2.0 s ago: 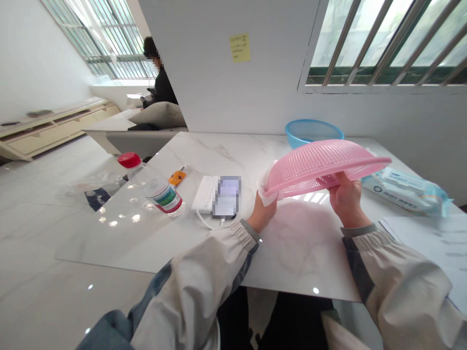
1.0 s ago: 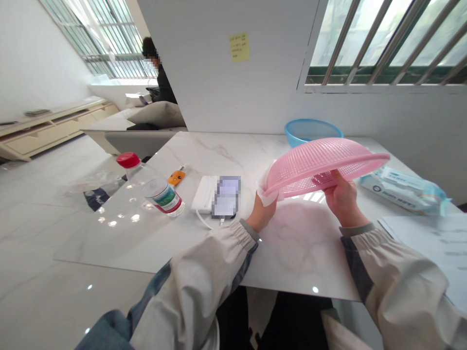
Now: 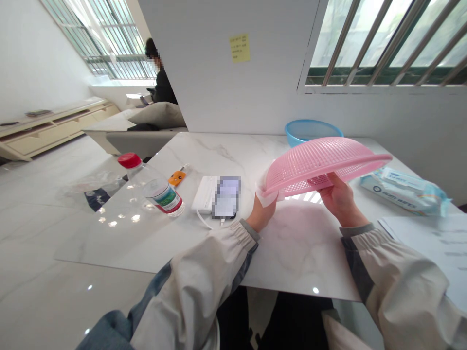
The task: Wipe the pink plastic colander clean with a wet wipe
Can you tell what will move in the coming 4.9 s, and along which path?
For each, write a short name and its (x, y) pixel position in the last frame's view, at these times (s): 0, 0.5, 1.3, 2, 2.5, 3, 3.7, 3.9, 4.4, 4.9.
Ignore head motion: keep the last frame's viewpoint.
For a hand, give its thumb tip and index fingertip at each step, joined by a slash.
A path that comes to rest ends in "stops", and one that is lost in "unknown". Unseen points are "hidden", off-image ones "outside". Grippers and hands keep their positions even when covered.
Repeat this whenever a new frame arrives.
pink plastic colander: (323, 164) (326, 163) (325, 162) (323, 161) (315, 159) (309, 159) (320, 172) (320, 171) (316, 169) (323, 171)
left hand: (287, 182)/(284, 170) (287, 184)/(284, 173) (285, 182)/(282, 173) (284, 183)/(282, 174) (282, 186)/(275, 171) (280, 184)/(271, 173) (289, 189)/(282, 171) (288, 187)/(282, 168) (285, 187)/(277, 174) (288, 199)/(282, 185)
right hand: (327, 166)/(325, 165) (325, 166)/(323, 165) (324, 166)/(319, 164) (321, 166)/(311, 165) (315, 170)/(302, 167) (312, 172)/(307, 168) (335, 165)/(341, 162) (336, 163)/(338, 162) (325, 166)/(320, 169) (351, 165)/(355, 157)

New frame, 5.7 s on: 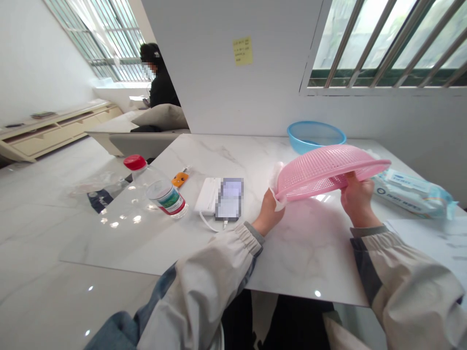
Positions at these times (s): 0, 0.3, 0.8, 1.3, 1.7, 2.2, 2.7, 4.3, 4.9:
pink plastic colander: (329, 171) (328, 171) (322, 171) (325, 173) (324, 172) (322, 171) (319, 170) (315, 170) (314, 170)
left hand: (295, 198)/(292, 182) (294, 193)/(287, 173) (289, 190)/(284, 176) (290, 190)/(289, 181) (290, 189)/(288, 178) (291, 189)/(288, 175) (290, 190)/(284, 172) (289, 187)/(280, 169) (281, 188)/(270, 172)
right hand: (345, 165)/(347, 165) (339, 166)/(336, 167) (332, 168)/(332, 169) (353, 165)/(354, 171) (350, 164)/(350, 165) (346, 164)/(344, 164) (339, 165)/(337, 166) (332, 168)/(331, 167) (329, 168)/(329, 167)

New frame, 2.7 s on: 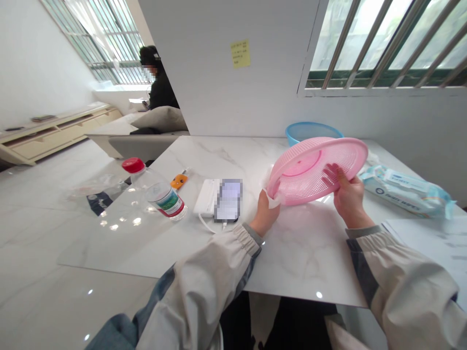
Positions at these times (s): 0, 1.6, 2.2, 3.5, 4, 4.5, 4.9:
left hand: (288, 190)/(282, 172) (286, 188)/(277, 170) (279, 189)/(268, 173) (280, 189)/(279, 179) unknown
right hand: (336, 165)/(334, 166) (329, 169)/(328, 167) (327, 168)/(327, 167) (328, 168)/(328, 167) (329, 169)/(328, 166) (327, 168)/(327, 166) (341, 166)/(343, 170)

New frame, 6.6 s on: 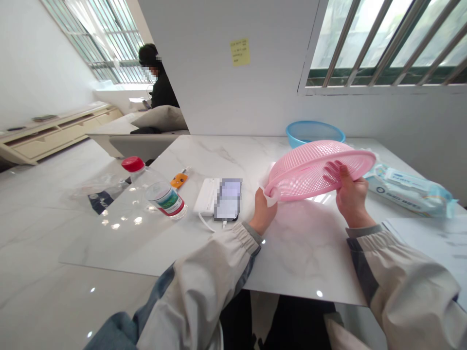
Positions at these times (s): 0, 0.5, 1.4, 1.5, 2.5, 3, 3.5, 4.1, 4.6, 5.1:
right hand: (341, 164)/(337, 165) (340, 163)/(337, 165) (340, 163)/(338, 165) (340, 163)/(338, 165) (340, 164)/(337, 165) (330, 167)/(326, 167) (327, 168)/(327, 168) (347, 163)/(345, 164) (340, 164)/(336, 164) (337, 165)/(334, 164)

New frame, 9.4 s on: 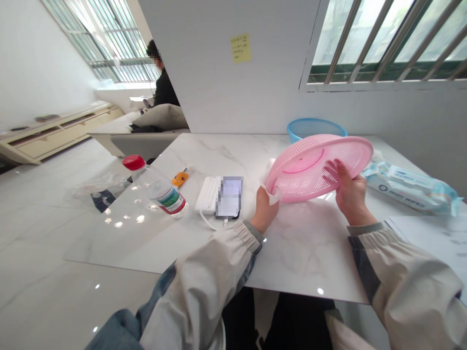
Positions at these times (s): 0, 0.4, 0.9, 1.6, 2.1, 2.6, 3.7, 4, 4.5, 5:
white wet wipe: (273, 196) (273, 196) (273, 197) (272, 197) (272, 198) (272, 197) (267, 189) (271, 196) stops
left hand: (283, 185)/(278, 167) (283, 185)/(278, 166) (283, 185)/(278, 167) (283, 186)/(278, 168) (282, 187)/(275, 164) (281, 188)/(274, 165) (276, 186)/(264, 169) (279, 184)/(278, 173) (282, 186)/(280, 173) (280, 189)/(275, 175)
right hand: (338, 162)/(335, 162) (337, 162)/(335, 161) (338, 162)/(335, 162) (338, 162)/(335, 162) (336, 164)/(333, 162) (331, 164)/(329, 164) (349, 161)/(346, 161) (349, 161)/(346, 161) (346, 160)/(341, 161) (337, 163)/(332, 165)

